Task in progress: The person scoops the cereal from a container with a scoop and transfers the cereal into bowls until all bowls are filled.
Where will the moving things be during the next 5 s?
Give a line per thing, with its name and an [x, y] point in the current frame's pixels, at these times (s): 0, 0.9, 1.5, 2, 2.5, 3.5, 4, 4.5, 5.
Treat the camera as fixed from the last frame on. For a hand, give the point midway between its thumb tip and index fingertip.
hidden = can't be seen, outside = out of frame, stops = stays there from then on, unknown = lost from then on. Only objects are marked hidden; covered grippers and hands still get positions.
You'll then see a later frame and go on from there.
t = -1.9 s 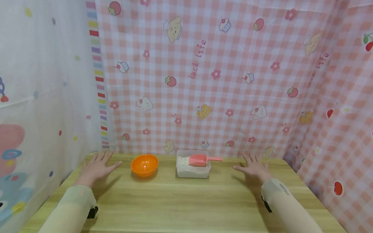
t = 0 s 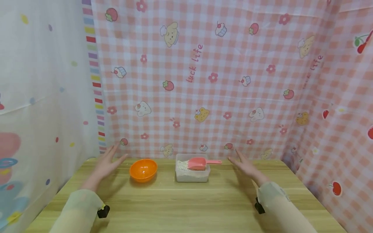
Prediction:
left hand: [125, 147] [168, 149] [179, 157] [179, 163] stops
right hand: [229, 151] [217, 157] [216, 158] [215, 157] [218, 152] [218, 150] [216, 150] [213, 152] [210, 155]

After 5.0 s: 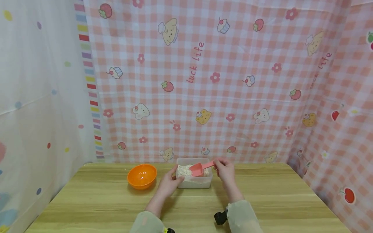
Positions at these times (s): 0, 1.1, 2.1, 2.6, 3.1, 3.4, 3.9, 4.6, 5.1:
pink plastic scoop: [200, 169] [194, 171] [200, 169] [201, 170] [202, 166] [202, 162] [199, 156] [188, 153] [178, 153]
left hand: [181, 168] [180, 168] [180, 168] [179, 167] [172, 157] [167, 153] [152, 153] [141, 162] [140, 169]
right hand: [212, 159] [205, 164] [212, 164] [213, 163] [216, 161] [216, 157] [213, 150] [202, 148] [192, 148]

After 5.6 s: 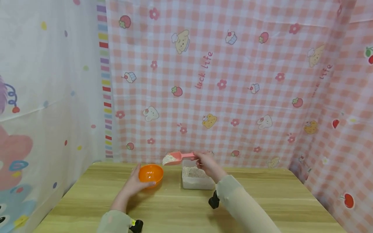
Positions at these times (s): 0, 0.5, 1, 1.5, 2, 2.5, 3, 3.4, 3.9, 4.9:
pink plastic scoop: [177, 157] [171, 161] [167, 164] [163, 166] [163, 166] [164, 164] [178, 157] [189, 154] [202, 154] [211, 162]
left hand: [148, 170] [149, 171] [150, 171] [149, 171] [150, 171] [149, 171] [149, 165] [158, 159] [176, 158] [187, 166]
right hand: [191, 151] [186, 153] [181, 156] [176, 156] [172, 156] [175, 153] [189, 148] [201, 145] [215, 145] [222, 151]

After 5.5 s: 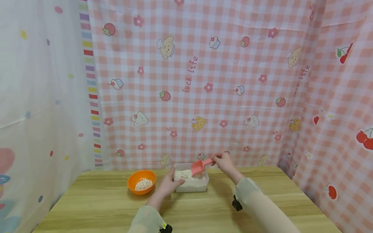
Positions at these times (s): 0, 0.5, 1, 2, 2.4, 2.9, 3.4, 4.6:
pink plastic scoop: [200, 166] [196, 168] [193, 170] [190, 171] [192, 169] [196, 162] [197, 159] [193, 155]
left hand: [179, 170] [179, 170] [179, 170] [179, 170] [178, 170] [179, 170] [179, 170] [173, 164]
right hand: [210, 155] [206, 159] [203, 161] [200, 161] [204, 161] [209, 157] [211, 153] [207, 149]

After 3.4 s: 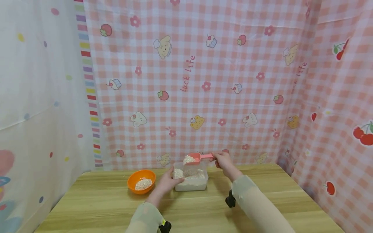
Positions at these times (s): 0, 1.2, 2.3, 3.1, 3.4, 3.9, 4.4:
pink plastic scoop: [196, 158] [193, 154] [175, 156] [168, 158] [165, 161] [161, 165] [155, 169]
left hand: [178, 169] [172, 164] [150, 159] [141, 172] [139, 176] stops
right hand: [210, 151] [206, 148] [190, 149] [182, 151] [180, 153] [175, 157] [170, 160]

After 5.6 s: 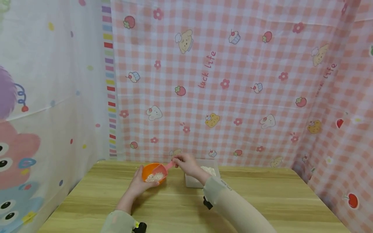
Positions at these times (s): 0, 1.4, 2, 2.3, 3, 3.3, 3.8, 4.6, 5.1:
pink plastic scoop: [163, 170] [185, 156] [204, 155] [209, 157] [213, 165] [213, 166] [211, 169] [205, 171] [202, 171]
left hand: [151, 171] [160, 153] [184, 155] [189, 161] [189, 165] stops
right hand: [172, 157] [197, 145] [216, 144] [221, 146] [223, 151] [222, 152] [220, 154] [215, 161] [212, 163]

